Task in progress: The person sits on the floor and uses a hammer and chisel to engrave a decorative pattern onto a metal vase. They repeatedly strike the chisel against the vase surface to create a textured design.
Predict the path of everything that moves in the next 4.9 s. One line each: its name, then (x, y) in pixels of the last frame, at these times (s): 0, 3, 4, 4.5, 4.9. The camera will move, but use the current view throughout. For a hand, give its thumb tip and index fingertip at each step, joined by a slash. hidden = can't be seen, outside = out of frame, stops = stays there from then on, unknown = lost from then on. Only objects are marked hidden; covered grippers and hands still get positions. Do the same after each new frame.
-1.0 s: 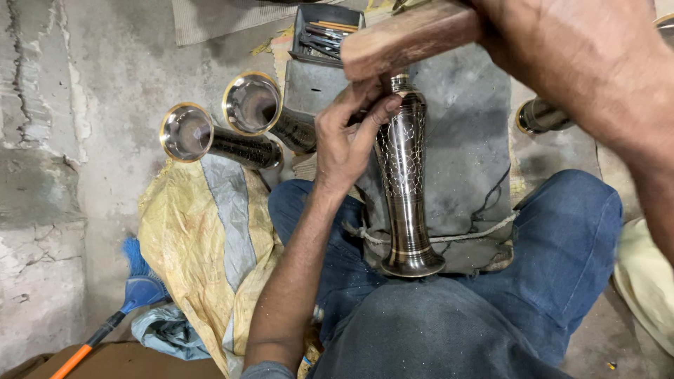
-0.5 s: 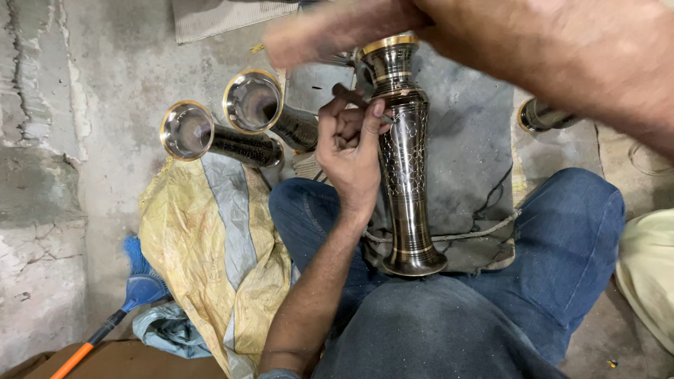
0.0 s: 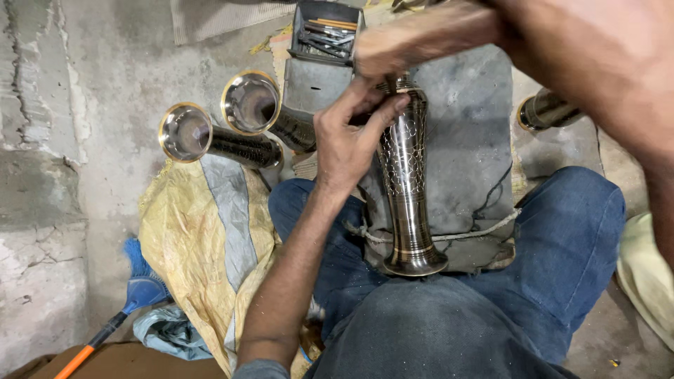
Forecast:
wooden block mallet: (448, 32) (484, 38) (452, 83) (432, 79) (452, 39)
small metal chisel: (386, 87) (398, 91) (350, 98) (368, 96) (387, 89)
left hand: (395, 103)/(385, 75) (408, 112)/(401, 81) (361, 115)/(354, 88) (383, 113)/(366, 84) (396, 107)/(379, 80)
right hand: (499, 38)/(516, 17) (514, 53)/(535, 21) (432, 121)/(470, 55) (403, 110)/(411, 29) (459, 75)/(469, 23)

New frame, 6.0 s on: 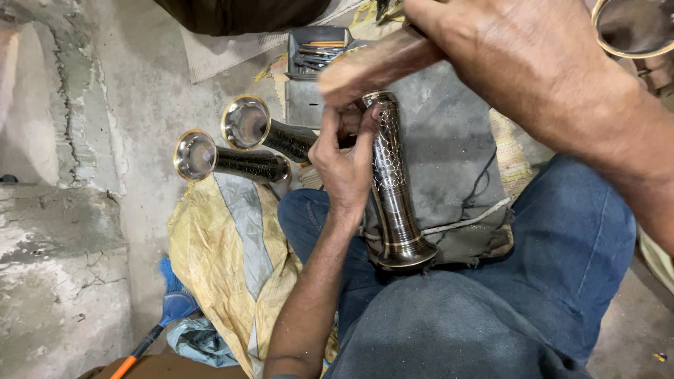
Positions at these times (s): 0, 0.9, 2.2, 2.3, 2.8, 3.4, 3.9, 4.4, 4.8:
engraved metal vase: (388, 163) (383, 162) (389, 162) (389, 161) (387, 163) (386, 163) (388, 177) (385, 161) (389, 161)
wooden block mallet: (400, 55) (395, 77) (404, 31) (432, 49) (479, 67) (495, 130) (509, 159) (479, 110) (426, 55)
small metal chisel: (358, 105) (340, 131) (364, 99) (372, 100) (405, 95) (426, 127) (427, 155) (350, 113) (348, 128)
left hand: (373, 116)/(355, 106) (342, 129)/(329, 120) (377, 116)/(360, 90) (383, 110)/(369, 89) (402, 120)/(403, 85) (413, 146)/(431, 119) (390, 158)/(430, 136) (362, 120)/(353, 99) (362, 134)/(342, 127)
right hand: (445, 25)/(437, 14) (369, 113)/(377, 40) (452, 41)/(457, 4) (470, 42)/(467, 15) (488, 86)/(506, 84) (508, 135)/(517, 127) (508, 131)/(523, 135) (486, 128)/(499, 106) (450, 48)/(447, 34)

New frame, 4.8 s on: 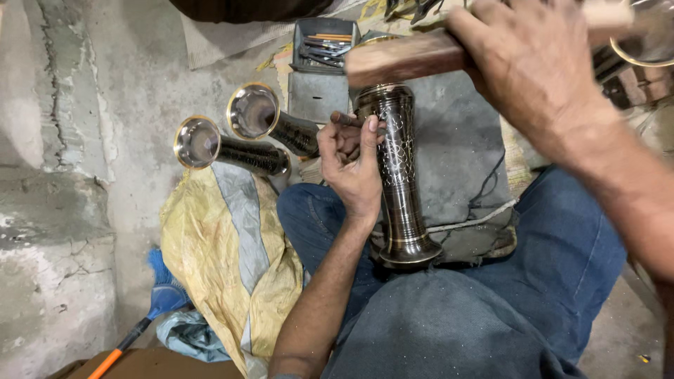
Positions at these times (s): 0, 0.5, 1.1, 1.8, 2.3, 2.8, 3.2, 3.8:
wooden block mallet: (442, 51) (377, 77) (477, 60) (527, 110) (499, 146) (506, 170) (433, 272) (514, 103)
small metal chisel: (356, 122) (353, 126) (390, 95) (433, 110) (439, 136) (411, 128) (361, 98) (429, 127)
left hand: (370, 128)/(349, 121) (370, 128)/(353, 132) (397, 110)/(387, 85) (426, 131)/(436, 97) (424, 151)/(442, 129) (404, 147)/(426, 124) (371, 113)/(366, 89) (416, 145)/(433, 119)
right hand: (467, 46)/(466, 30) (428, 55)/(418, 29) (489, 68)/(506, 37) (500, 124)/(524, 122) (509, 145)/(519, 139) (501, 152)/(506, 146) (435, 263)/(409, 251) (515, 113)/(529, 98)

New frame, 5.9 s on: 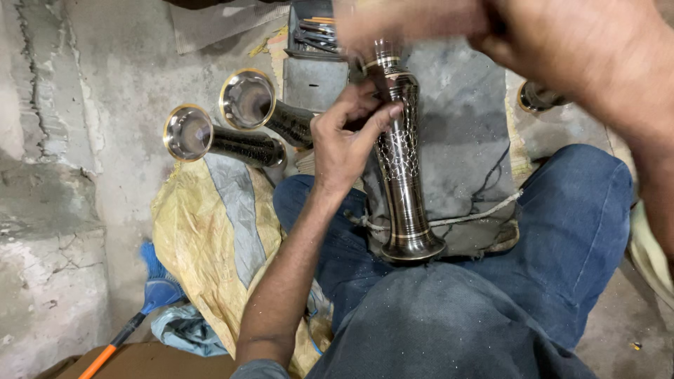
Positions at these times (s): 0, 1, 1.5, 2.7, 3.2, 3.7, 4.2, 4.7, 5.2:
wooden block mallet: (437, 17) (536, 103) (530, 99) hidden hidden (431, 42) (531, 51) (500, 96) (534, 92)
small metal chisel: (379, 84) (430, 119) (429, 90) (373, 89) (358, 107) (381, 96) (423, 82) (431, 98) (436, 97)
left hand: (392, 108)/(381, 86) (417, 139)/(431, 108) (420, 117)/(432, 83) (385, 106)/(368, 78) (379, 113)/(361, 115) (392, 106)/(375, 95) (418, 110)/(418, 76) (422, 120)/(433, 86) (421, 120)/(439, 91)
right hand: (481, 34)/(485, 10) (524, 125)/(542, 107) (514, 113)/(542, 103) unknown

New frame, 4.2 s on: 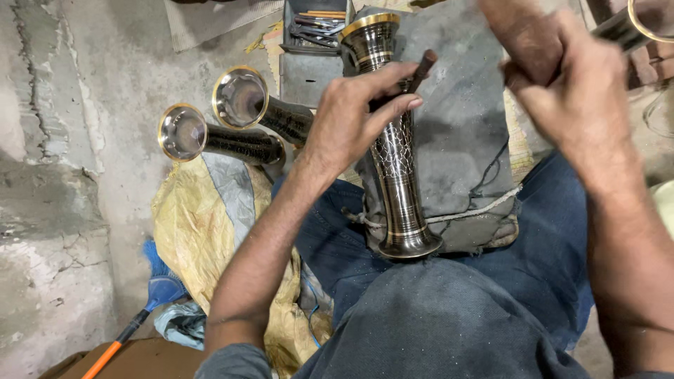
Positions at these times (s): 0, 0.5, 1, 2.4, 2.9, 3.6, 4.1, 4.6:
wooden block mallet: (530, 42) (499, 89) (533, 85) hidden hidden (501, 32) (504, 66) (555, 81)
small metal chisel: (418, 76) (427, 93) (432, 91) (354, 96) (359, 99) (406, 70) (411, 61) (439, 98)
left hand: (414, 105)/(413, 70) (418, 116)/(428, 80) (417, 115)/(436, 85) (372, 103)/(355, 96) (377, 105)/(359, 102) (410, 92)/(404, 59) (409, 95)/(411, 58) (425, 115)/(445, 87)
right hand: (516, 77)/(533, 59) (509, 110)/(534, 99) (513, 98)/(538, 84) unknown

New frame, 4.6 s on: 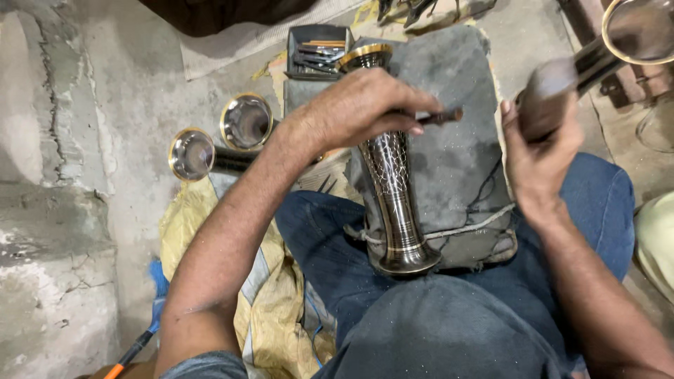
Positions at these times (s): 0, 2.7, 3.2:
wooden block mallet: (546, 100) (465, 19) (499, 56)
small metal chisel: (435, 118) (384, 82) (391, 76)
left hand: (422, 134)/(440, 108) (393, 107)/(382, 79) (399, 103)/(397, 70)
right hand: (508, 123)/(528, 109) (491, 42)/(509, 27) (487, 86)/(508, 64)

